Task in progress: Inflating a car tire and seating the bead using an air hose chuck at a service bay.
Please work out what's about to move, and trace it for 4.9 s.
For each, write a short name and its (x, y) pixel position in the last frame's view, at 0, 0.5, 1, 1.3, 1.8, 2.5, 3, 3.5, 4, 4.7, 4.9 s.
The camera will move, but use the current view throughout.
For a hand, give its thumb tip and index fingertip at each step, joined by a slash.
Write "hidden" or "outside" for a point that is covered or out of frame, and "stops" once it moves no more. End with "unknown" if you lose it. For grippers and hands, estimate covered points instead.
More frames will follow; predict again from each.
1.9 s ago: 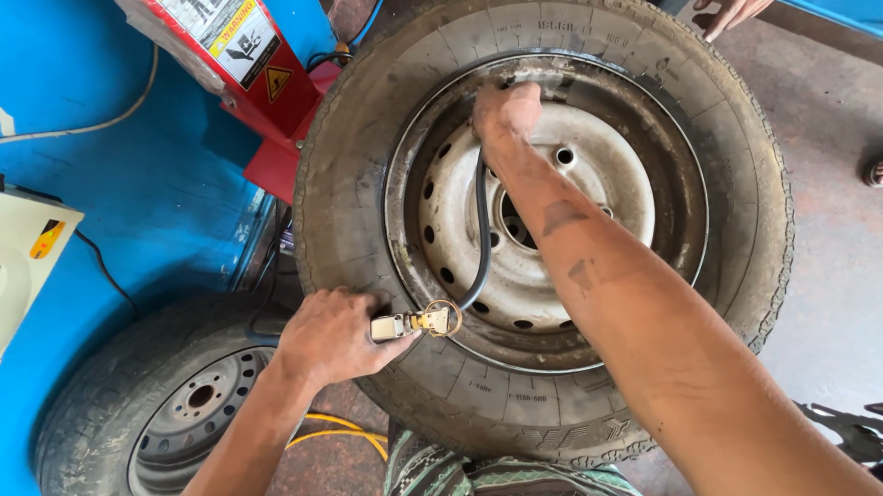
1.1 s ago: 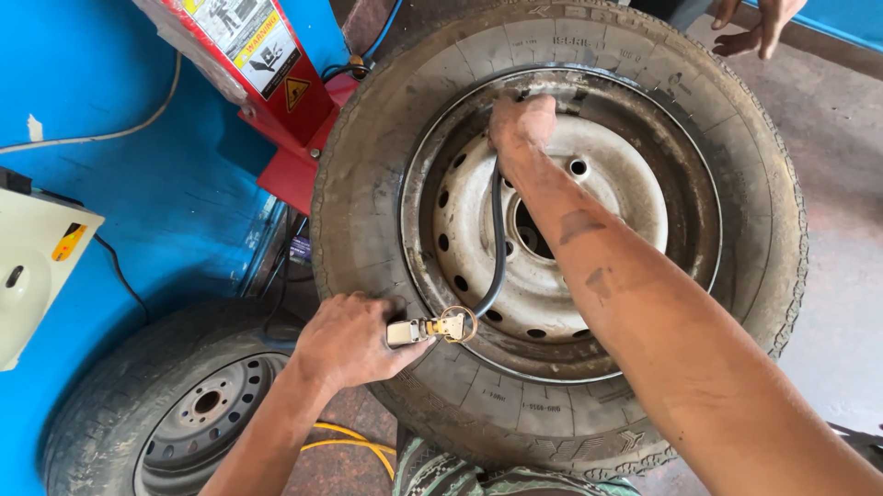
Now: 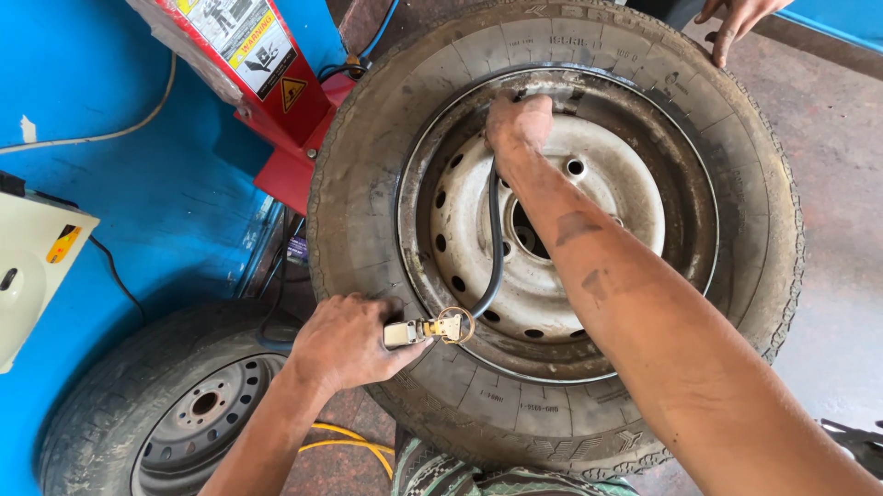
left hand: (426, 346)/(390, 331) (427, 345)/(388, 333) (428, 345)/(395, 325) (434, 343)/(403, 318) (435, 336)/(404, 312) (439, 336)/(406, 315) (443, 327)/(409, 312) (442, 330)/(411, 308) stops
right hand: (504, 88)/(505, 112) (502, 90)/(503, 112) (502, 87)/(513, 105) (509, 96)/(523, 107) (508, 88)/(520, 99) stops

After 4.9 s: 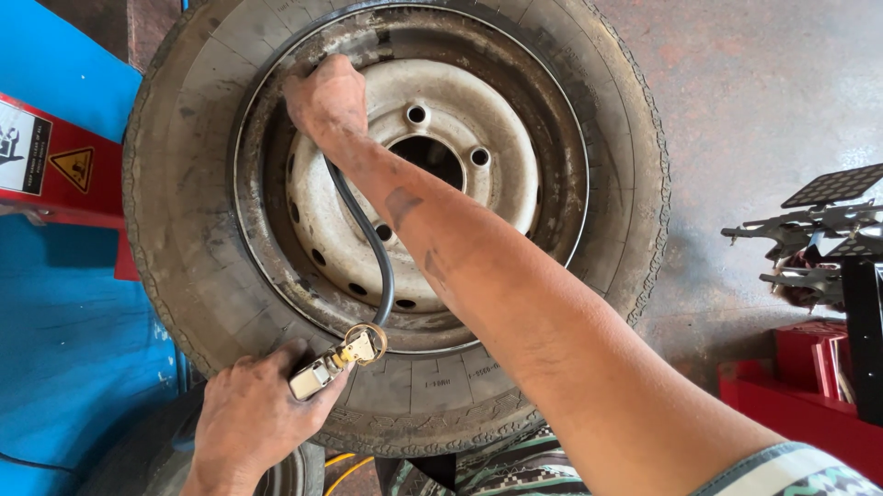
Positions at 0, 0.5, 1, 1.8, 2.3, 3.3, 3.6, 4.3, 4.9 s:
tire inflator gun with black hose and chuck: (337, 360) (352, 350) (356, 349) (364, 347) (359, 351) (353, 349) stops
right hand: (295, 64)/(313, 81) (304, 67)/(328, 78) (308, 70)/(328, 79) (308, 69)/(333, 78) (307, 65)/(333, 77) (303, 68)/(326, 86) stops

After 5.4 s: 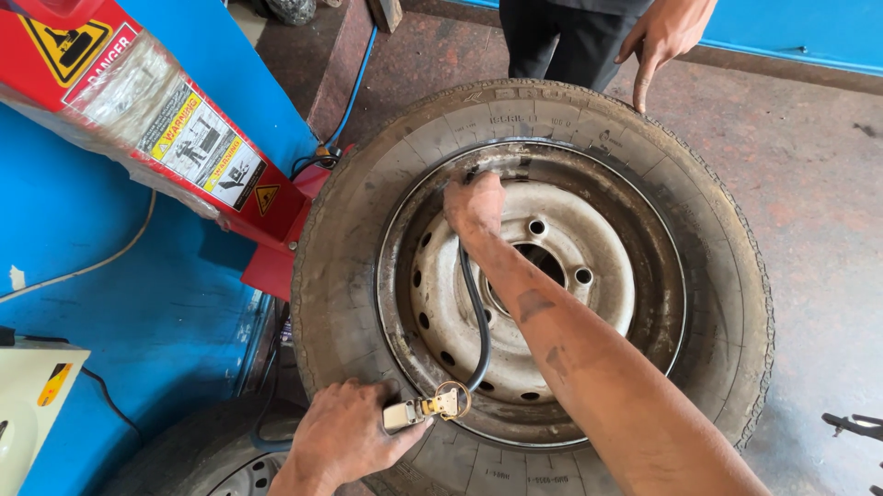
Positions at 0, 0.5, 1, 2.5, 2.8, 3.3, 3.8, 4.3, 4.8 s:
tire inflator gun with black hose and chuck: (429, 406) (429, 405) (429, 404) (449, 404) stops
left hand: (424, 423)/(389, 416) (425, 423)/(390, 416) (426, 422)/(388, 422) (426, 421)/(402, 388) (427, 420)/(399, 394) stops

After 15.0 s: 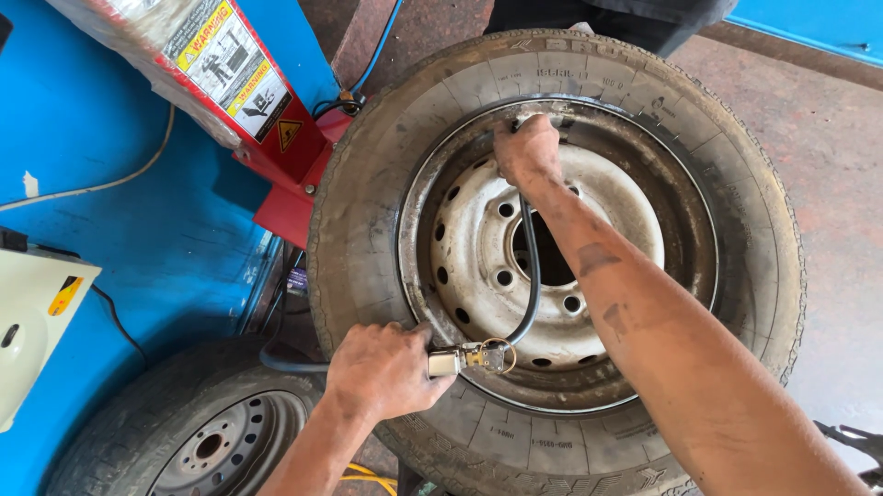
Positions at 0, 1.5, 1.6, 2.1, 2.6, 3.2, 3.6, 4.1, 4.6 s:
tire inflator gun with black hose and chuck: (470, 358) (487, 344) (487, 346) (473, 348) (476, 344) (476, 344) (474, 352) stops
left hand: (449, 380)/(415, 351) (457, 365)/(422, 346) (457, 366)/(420, 350) (444, 367)/(412, 359) (447, 365)/(413, 354) (448, 365)/(411, 357) (447, 406)/(425, 351) (459, 391)/(417, 355) (464, 374)/(411, 360)

